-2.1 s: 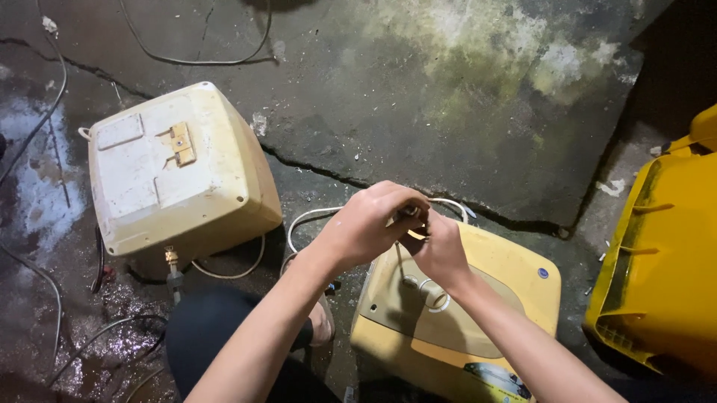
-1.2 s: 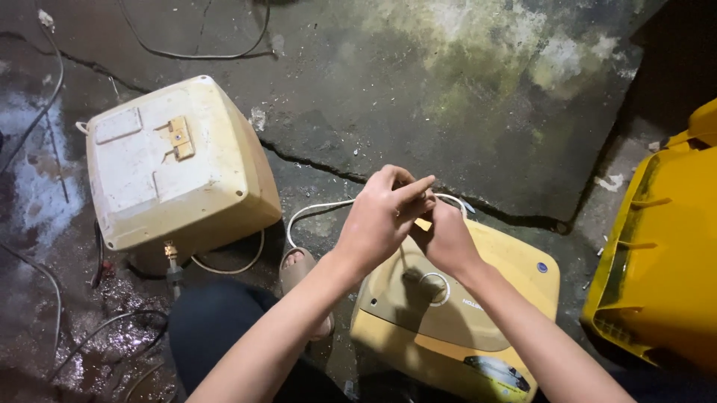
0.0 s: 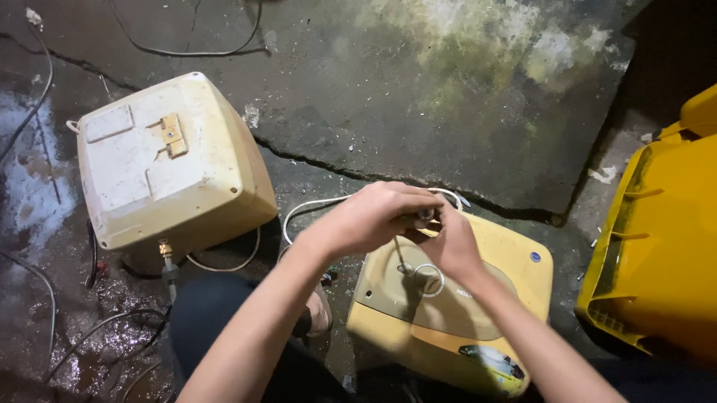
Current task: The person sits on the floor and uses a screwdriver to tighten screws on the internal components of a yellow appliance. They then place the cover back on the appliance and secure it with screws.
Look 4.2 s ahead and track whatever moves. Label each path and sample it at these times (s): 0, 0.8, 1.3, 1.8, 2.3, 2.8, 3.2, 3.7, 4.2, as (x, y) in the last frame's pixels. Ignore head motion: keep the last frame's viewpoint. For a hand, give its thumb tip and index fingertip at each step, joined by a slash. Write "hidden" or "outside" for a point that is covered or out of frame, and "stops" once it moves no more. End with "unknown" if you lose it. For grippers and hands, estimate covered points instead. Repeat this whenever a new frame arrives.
left hand: (423, 224)/(443, 205) (430, 235)/(443, 223) (420, 212)/(439, 198) (419, 216)/(435, 211) (454, 187)/(441, 202) (464, 212)/(421, 234) (462, 199)/(425, 229) (464, 207)/(435, 226) (446, 172)/(438, 204)
right hand: (400, 232)/(423, 212) (410, 237)/(419, 236) (407, 228)/(413, 217) (404, 232)/(407, 219) (403, 234)/(415, 216) (432, 210)/(415, 225) (419, 205)/(412, 219) (415, 216)/(415, 227) (405, 230)/(412, 238)

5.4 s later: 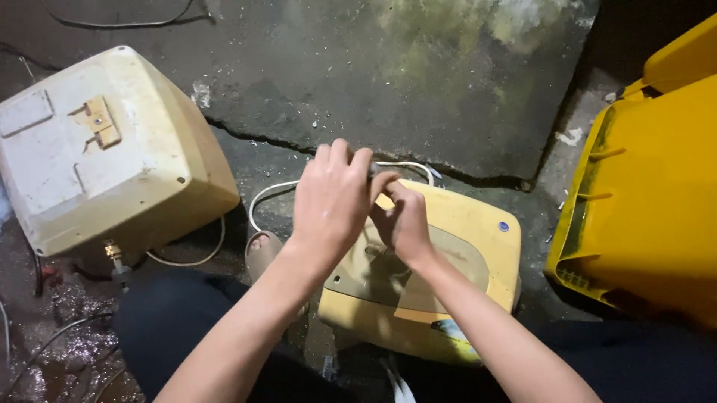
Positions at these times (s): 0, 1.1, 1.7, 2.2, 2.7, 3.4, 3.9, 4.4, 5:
grey and black screwdriver: (375, 174) (383, 203) (379, 200) hidden hidden hidden hidden hidden (388, 191)
left hand: (390, 176)/(363, 164) (423, 171)/(404, 190) (417, 172)/(383, 207) (413, 152)/(388, 194) (397, 138)/(398, 175) (419, 139)/(411, 171) (426, 156)/(395, 193) (431, 152)/(415, 180) (424, 152)/(390, 191)
right hand: (361, 201)/(362, 200) (354, 211)/(373, 198) (373, 220)/(377, 217) (371, 209)/(374, 206) (369, 205)/(375, 198) (367, 207)/(379, 200) (363, 209)/(376, 199) (390, 187)/(372, 182) (362, 210)/(373, 193)

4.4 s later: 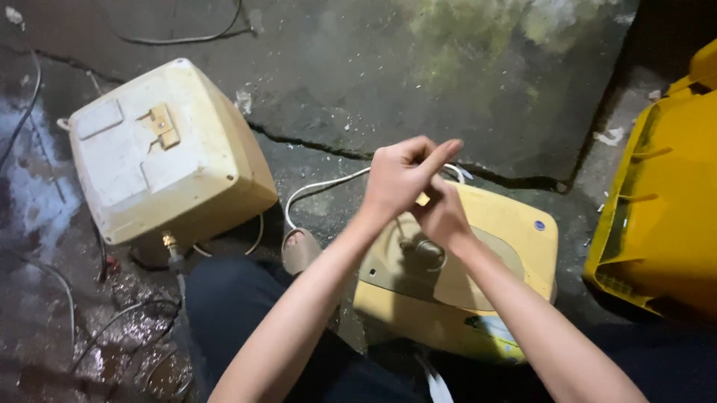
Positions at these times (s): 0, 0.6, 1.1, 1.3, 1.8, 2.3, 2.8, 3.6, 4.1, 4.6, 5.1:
grey and black screwdriver: hidden (415, 186) hidden hidden hidden hidden (418, 189) hidden hidden hidden (396, 161)
left hand: (459, 146)/(443, 175) (452, 147)/(418, 185) (452, 141)/(443, 161) (449, 144)/(418, 183) (458, 139)/(434, 174) (428, 133)/(418, 184) (448, 146)/(419, 183) (406, 112)/(423, 151) (423, 114)/(431, 148) (434, 133)/(435, 162) (416, 131)/(418, 157)
right hand: (417, 183)/(400, 178) (389, 205)/(401, 189) (404, 202)/(407, 198) (390, 207)/(409, 199) (411, 184)/(401, 189) (410, 194)/(400, 193) (389, 206)/(394, 195) (390, 197)/(388, 188) (405, 195)/(397, 186) (403, 206)/(398, 192) (397, 195)/(394, 185)

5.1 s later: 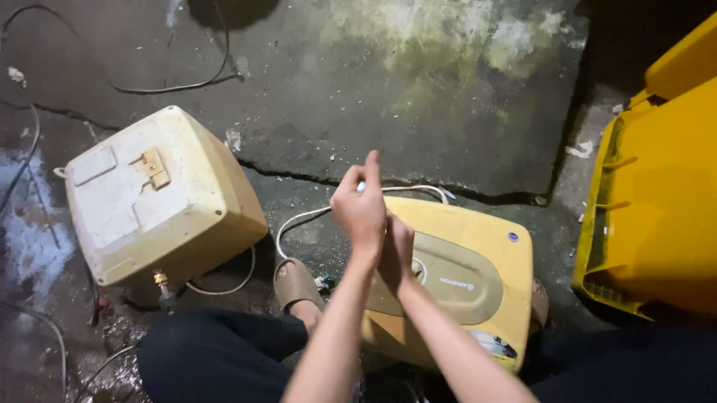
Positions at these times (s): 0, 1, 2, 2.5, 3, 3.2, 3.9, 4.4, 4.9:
grey and black screwdriver: (363, 189) (377, 217) (520, 239) (515, 250) (511, 262) (506, 251) (517, 232) (511, 231) (512, 226)
left hand: (374, 161)/(380, 184) (401, 181)/(382, 210) (320, 210)/(320, 209) (327, 205)/(324, 204) (319, 196)/(320, 197) (304, 189)/(303, 186) (417, 226)/(413, 222) (440, 241)/(443, 223) (435, 231)/(435, 217)
right hand: (369, 220)/(366, 211) (359, 215)/(374, 218) (532, 233)/(516, 223) unknown

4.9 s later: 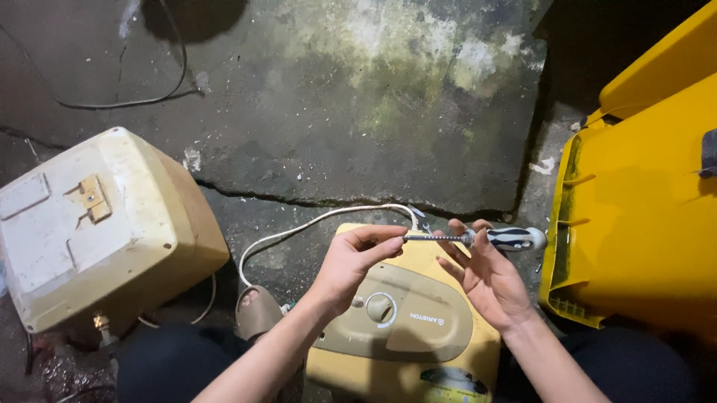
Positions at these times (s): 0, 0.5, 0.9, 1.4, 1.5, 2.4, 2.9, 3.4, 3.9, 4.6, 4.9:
grey and black screwdriver: (476, 237) (485, 240) (488, 241) (488, 240) (487, 240) (469, 247) (465, 247) (450, 255) (394, 301) (362, 316) (345, 311)
small dark screw: (403, 237) (403, 238) (405, 241) (405, 240) (405, 241) (396, 250) (389, 255) (375, 268) (328, 325) (312, 320) (311, 321)
left hand: (399, 245)/(399, 230) (406, 250)/(401, 231) (407, 249)/(402, 229) (405, 252)/(402, 232) (405, 252)/(403, 232) (388, 260)/(394, 247) (383, 264)/(387, 254) (381, 278)/(378, 263) (304, 235)/(305, 229) (242, 219)/(252, 213) (269, 219)/(280, 213)
right hand: (486, 232)/(479, 226) (492, 235)/(488, 228) (495, 237)/(493, 228) (498, 235)/(494, 227) (498, 235)/(494, 227) (478, 244)/(466, 238) (468, 247)/(460, 239) (443, 253)/(434, 247) (370, 315)/(368, 301) (340, 332)/(335, 316) (324, 329)/(318, 313)

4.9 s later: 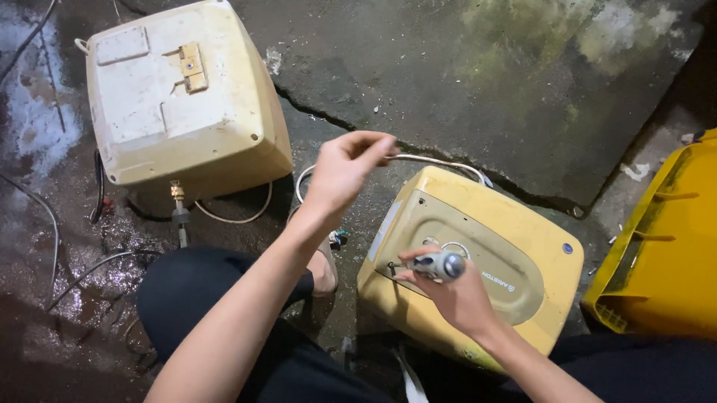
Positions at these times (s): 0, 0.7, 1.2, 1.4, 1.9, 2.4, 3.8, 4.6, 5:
grey and black screwdriver: (430, 265) (409, 250) (423, 252) (418, 248) (424, 255) (408, 257) (412, 266) (414, 266) (412, 283)
left hand: (391, 147)/(396, 144) (426, 272)/(423, 248) (448, 274)/(447, 259) (440, 270)/(442, 259) (438, 277)/(441, 259) (430, 278)/(436, 267) (428, 291)/(447, 262) (393, 281)/(437, 258) (403, 268)/(455, 251)
right hand: (403, 277)/(400, 259) (379, 273)/(395, 271) (406, 275)/(416, 256) (406, 281)/(415, 267) (399, 279)/(414, 253) (400, 281)/(396, 251) (406, 286)/(399, 269) (402, 286)/(401, 243) (395, 295)/(392, 270)

